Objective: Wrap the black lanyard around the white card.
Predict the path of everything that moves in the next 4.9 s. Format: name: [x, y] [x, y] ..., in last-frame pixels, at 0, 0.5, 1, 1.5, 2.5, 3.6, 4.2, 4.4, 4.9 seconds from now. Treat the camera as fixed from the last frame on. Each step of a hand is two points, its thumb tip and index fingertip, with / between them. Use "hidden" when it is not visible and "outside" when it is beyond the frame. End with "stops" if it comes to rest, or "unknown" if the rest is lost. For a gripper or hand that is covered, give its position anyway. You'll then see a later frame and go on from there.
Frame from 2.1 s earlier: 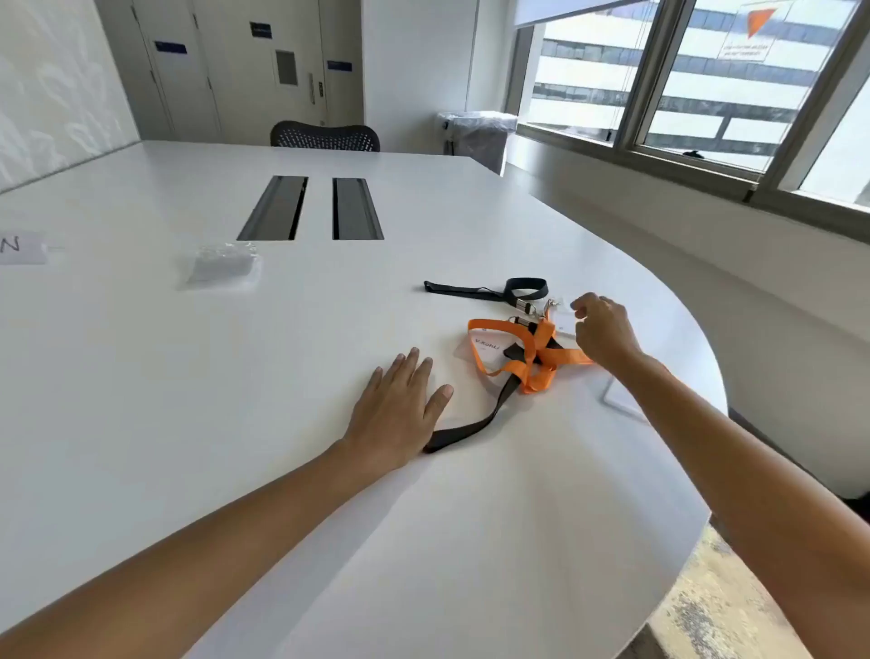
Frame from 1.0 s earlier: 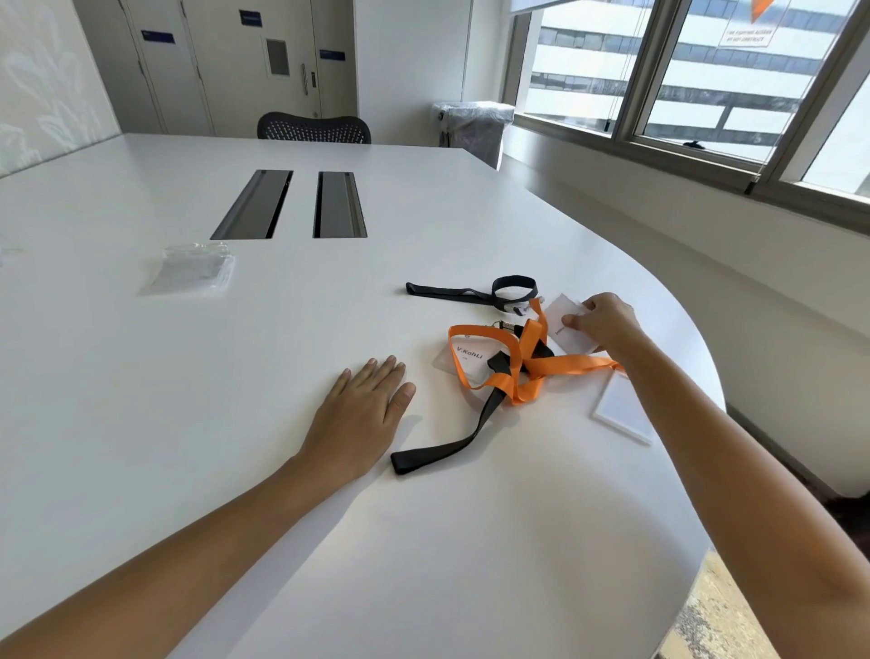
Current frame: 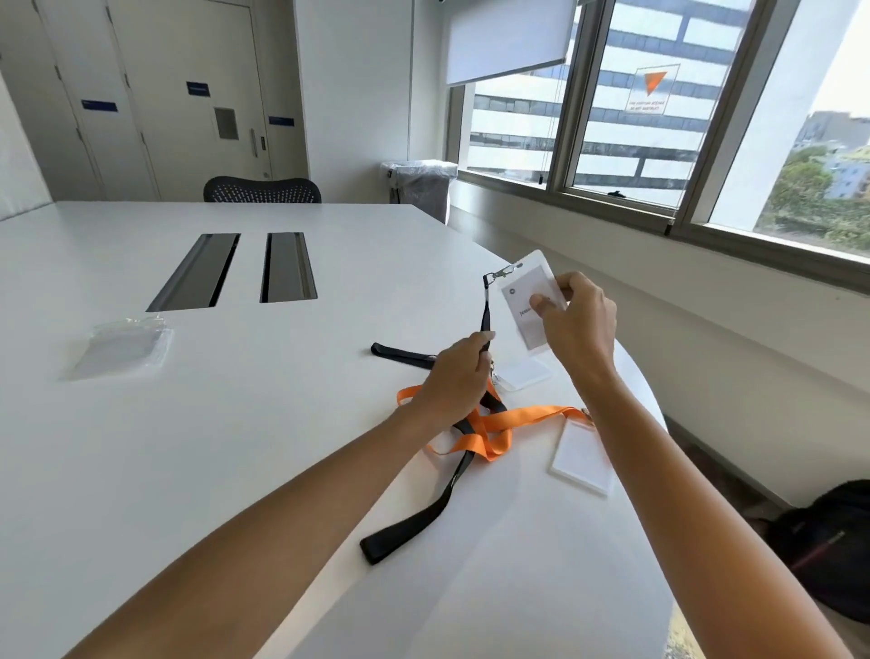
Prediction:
white card in clear holder: [531, 300] [570, 247] [561, 243] [578, 231] [230, 335] [126, 380] [182, 387] [146, 407] [110, 358]
black lanyard: [484, 326] [495, 309] [508, 330] [492, 303] [132, 409] [22, 499] outside outside outside
left hand: [486, 356]/[495, 342] [482, 380]/[479, 386] [497, 358]/[493, 343] [501, 327]/[515, 331] [31, 389]/[68, 397] [19, 397]/[60, 400] outside/[23, 348] outside/[16, 347] [94, 402]/[122, 380]
right hand: [543, 294]/[549, 286] [580, 242]/[591, 242] [570, 234]/[579, 237] [592, 223]/[600, 226] [235, 321]/[241, 317] [87, 376]/[123, 356] [182, 407]/[174, 385] [126, 429]/[148, 412] [91, 378]/[103, 365]

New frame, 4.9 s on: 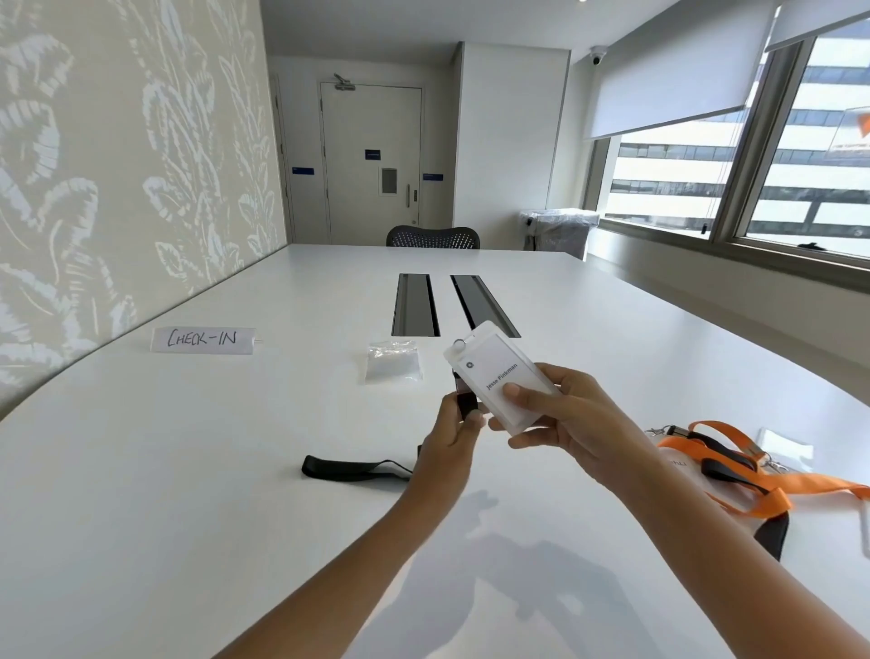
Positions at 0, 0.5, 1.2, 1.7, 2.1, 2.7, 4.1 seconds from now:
white card in clear holder: [500, 376] [470, 387] [452, 427] [463, 424] [477, 388] [485, 371] [521, 360]
black lanyard: [381, 470] [437, 525] [400, 428] [441, 385] [456, 408] [468, 378] [503, 365]
left hand: [476, 408]/[486, 394] [467, 413]/[492, 440] [440, 348]/[464, 367] [427, 372]/[452, 379] [431, 429]/[455, 419] [417, 430]/[407, 433] [489, 403]/[511, 428]
right hand: [507, 391]/[495, 381] [496, 396]/[486, 391] [482, 422]/[468, 425] [487, 429]/[483, 423] [485, 402]/[490, 390] [488, 386]/[491, 370] [529, 371]/[529, 353]

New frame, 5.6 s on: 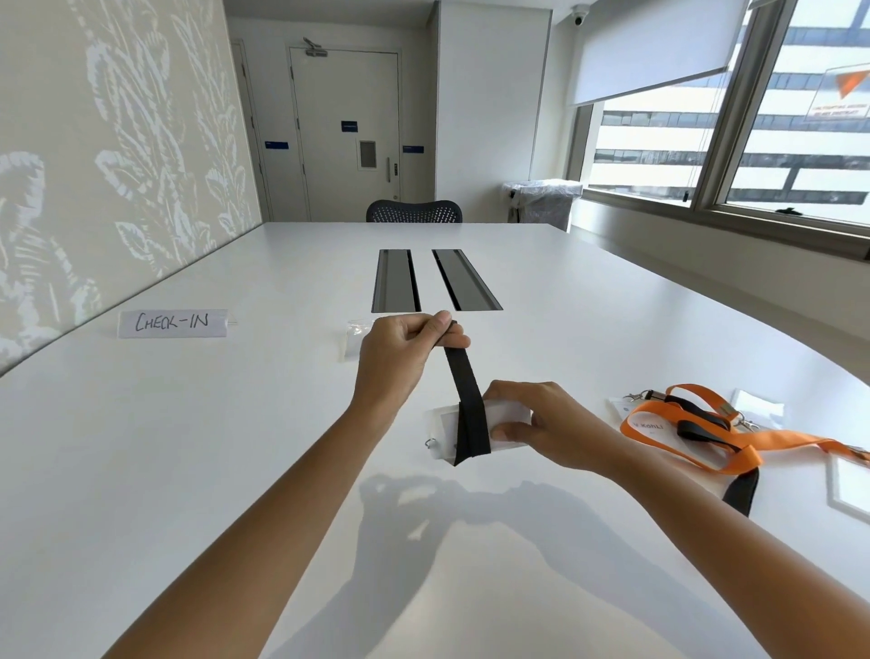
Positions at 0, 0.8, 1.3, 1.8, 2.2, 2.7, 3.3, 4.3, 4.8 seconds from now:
white card in clear holder: [476, 428] [496, 375] [519, 343] [515, 360] [480, 377] [472, 393] [474, 405] [467, 414] [462, 421]
black lanyard: [469, 408] [486, 375] [506, 348] [499, 363] [477, 388] [476, 396] [473, 407] [467, 405] [464, 436]
left hand: [449, 308]/[462, 333] [478, 402]/[474, 403] [472, 401]/[482, 413] [478, 404]/[491, 422] [472, 398]/[485, 413] [466, 412]/[478, 419] [451, 428]/[458, 427] [452, 417]/[453, 438] [446, 435]/[442, 434]
right hand: [496, 430]/[485, 421] [502, 390]/[502, 375] [527, 360]/[526, 347] [523, 370]/[526, 357] [512, 385]/[497, 377] [536, 398]/[497, 394] [515, 410]/[485, 408] [511, 429]/[475, 419] [480, 425]/[480, 390]

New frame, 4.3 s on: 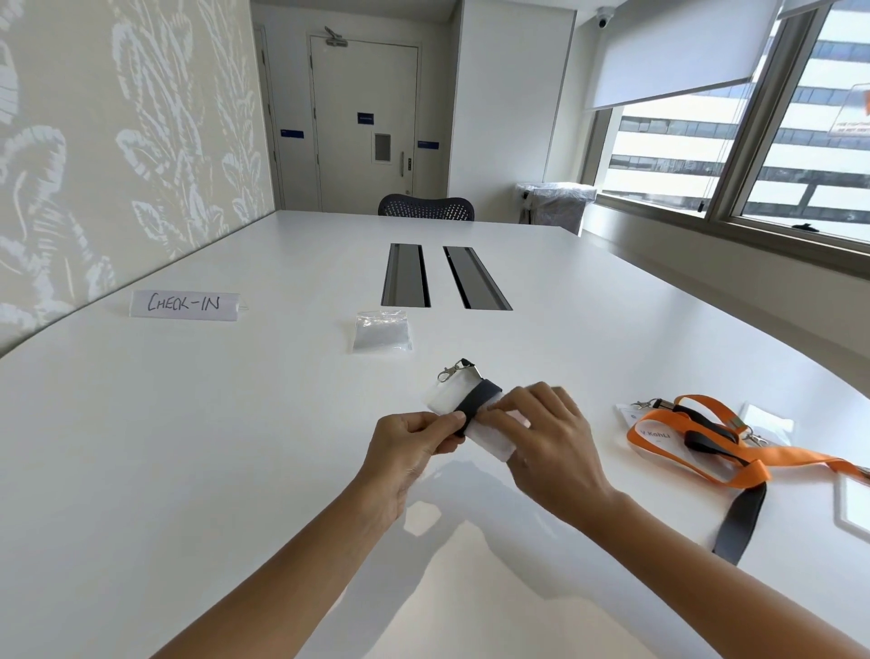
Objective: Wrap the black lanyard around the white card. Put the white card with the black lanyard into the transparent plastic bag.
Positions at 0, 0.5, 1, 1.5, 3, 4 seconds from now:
white card in clear holder: [476, 410] [470, 417] [421, 476] [412, 496] [417, 502] [417, 502]
black lanyard: [476, 402] [471, 433] [426, 465] [404, 484] [420, 486] [420, 486]
transparent plastic bag: [382, 330] [382, 330] [382, 330] [382, 330] [361, 327] [370, 330]
left hand: [461, 413]/[461, 433] [455, 430]/[451, 429] [400, 458]/[391, 465] [389, 477]/[371, 479] [298, 419]/[287, 389] [299, 419]/[283, 385]
right hand: [519, 428]/[483, 416] [488, 422]/[490, 387] [431, 454]/[440, 434] [413, 467]/[417, 434] [388, 317]/[381, 312] [384, 303]/[376, 303]

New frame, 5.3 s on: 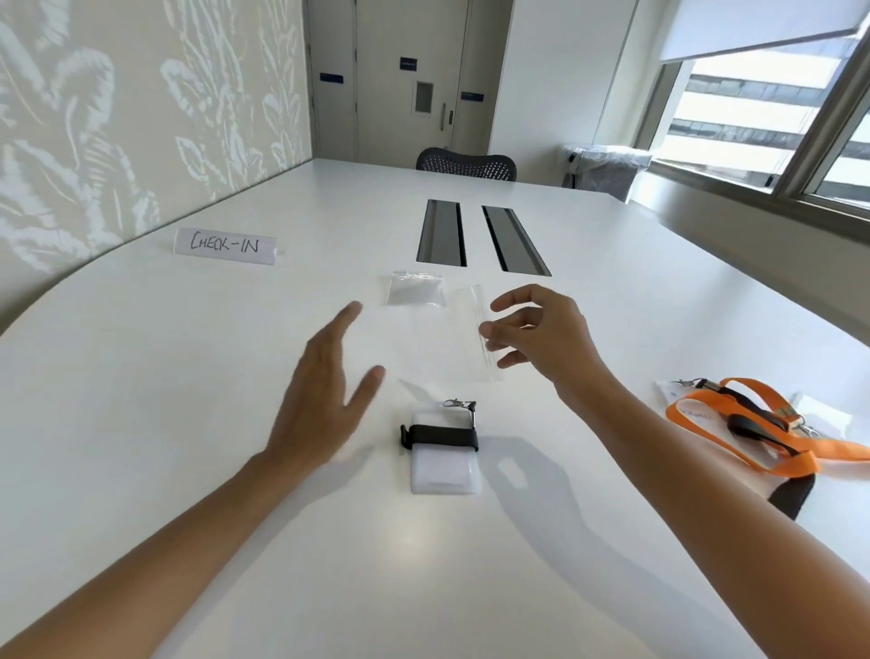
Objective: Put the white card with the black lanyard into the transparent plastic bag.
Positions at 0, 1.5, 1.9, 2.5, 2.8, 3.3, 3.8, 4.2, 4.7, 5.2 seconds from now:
white card in clear holder: [443, 450] [443, 450] [443, 450] [443, 450] [443, 450] [443, 450] [443, 450] [445, 450] [461, 446] [477, 446]
black lanyard: [440, 436] [440, 436] [440, 436] [440, 436] [440, 436] [440, 436] [440, 436] [442, 437] [461, 435] [478, 437]
transparent plastic bag: [435, 333] [423, 358] [425, 360] [431, 361] [433, 362] [432, 362] [395, 344] [380, 334] [376, 330] [381, 338]
left hand: [380, 363]/[354, 308] [477, 411]/[431, 306] [478, 414]/[432, 300] [482, 414]/[436, 305] [485, 415]/[440, 308] [481, 415]/[438, 310] [438, 382]/[396, 296] [422, 370]/[376, 285] [419, 366]/[372, 281] [424, 373]/[379, 291]
right hand: [484, 331]/[496, 314] [455, 354]/[460, 342] [451, 357]/[439, 352] [461, 349]/[449, 362] [453, 372]/[449, 362] [464, 367]/[459, 360] [447, 414]/[455, 361] [439, 451]/[439, 415] [461, 451]/[454, 428] [480, 446]/[470, 431]

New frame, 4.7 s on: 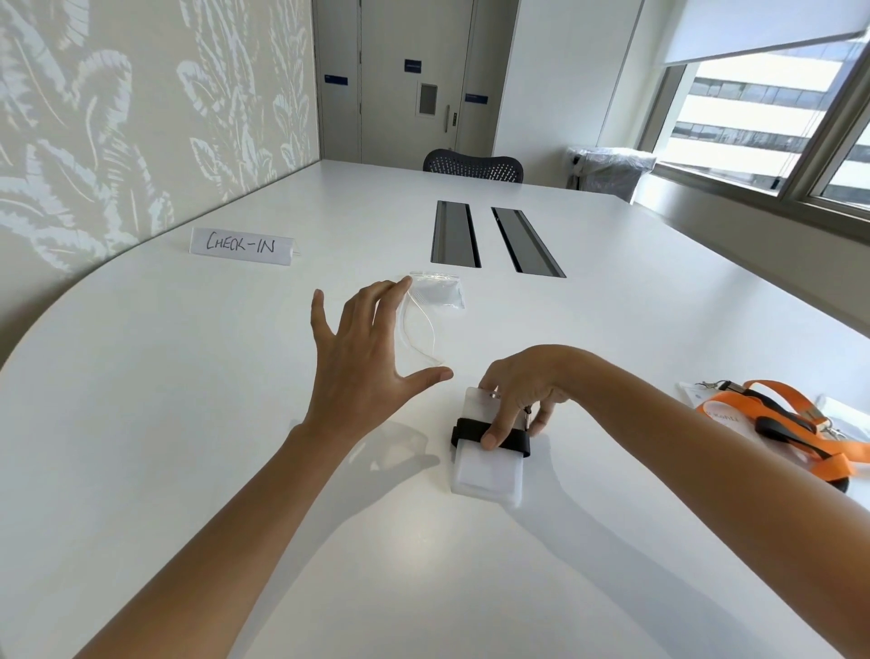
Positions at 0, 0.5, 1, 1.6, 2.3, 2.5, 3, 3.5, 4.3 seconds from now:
white card in clear holder: [491, 447] [508, 449] [515, 438] [513, 388] [527, 338] [513, 348] [501, 365] [527, 345] [527, 375]
black lanyard: [489, 436] [509, 441] [528, 436] [532, 402] [535, 355] [529, 355] [520, 368] [542, 346] [540, 374]
transparent plastic bag: [411, 330] [415, 338] [421, 359] [433, 398] [481, 438] [475, 427] [477, 425] [471, 398] [457, 377]
left hand: [451, 366]/[403, 281] [456, 374]/[409, 291] [454, 398]/[417, 313] [469, 432]/[437, 351] [515, 473]/[518, 399] [510, 464]/[509, 384] [509, 454]/[494, 383] [505, 437]/[489, 360] [501, 423]/[469, 319]
right hand: [492, 452]/[481, 429] [512, 447]/[499, 432] [518, 441]/[501, 430] [526, 388]/[522, 385] [532, 344]/[545, 347] [521, 354]/[533, 353] [510, 372]/[506, 366] [535, 351]/[538, 341] [524, 368]/[547, 357]

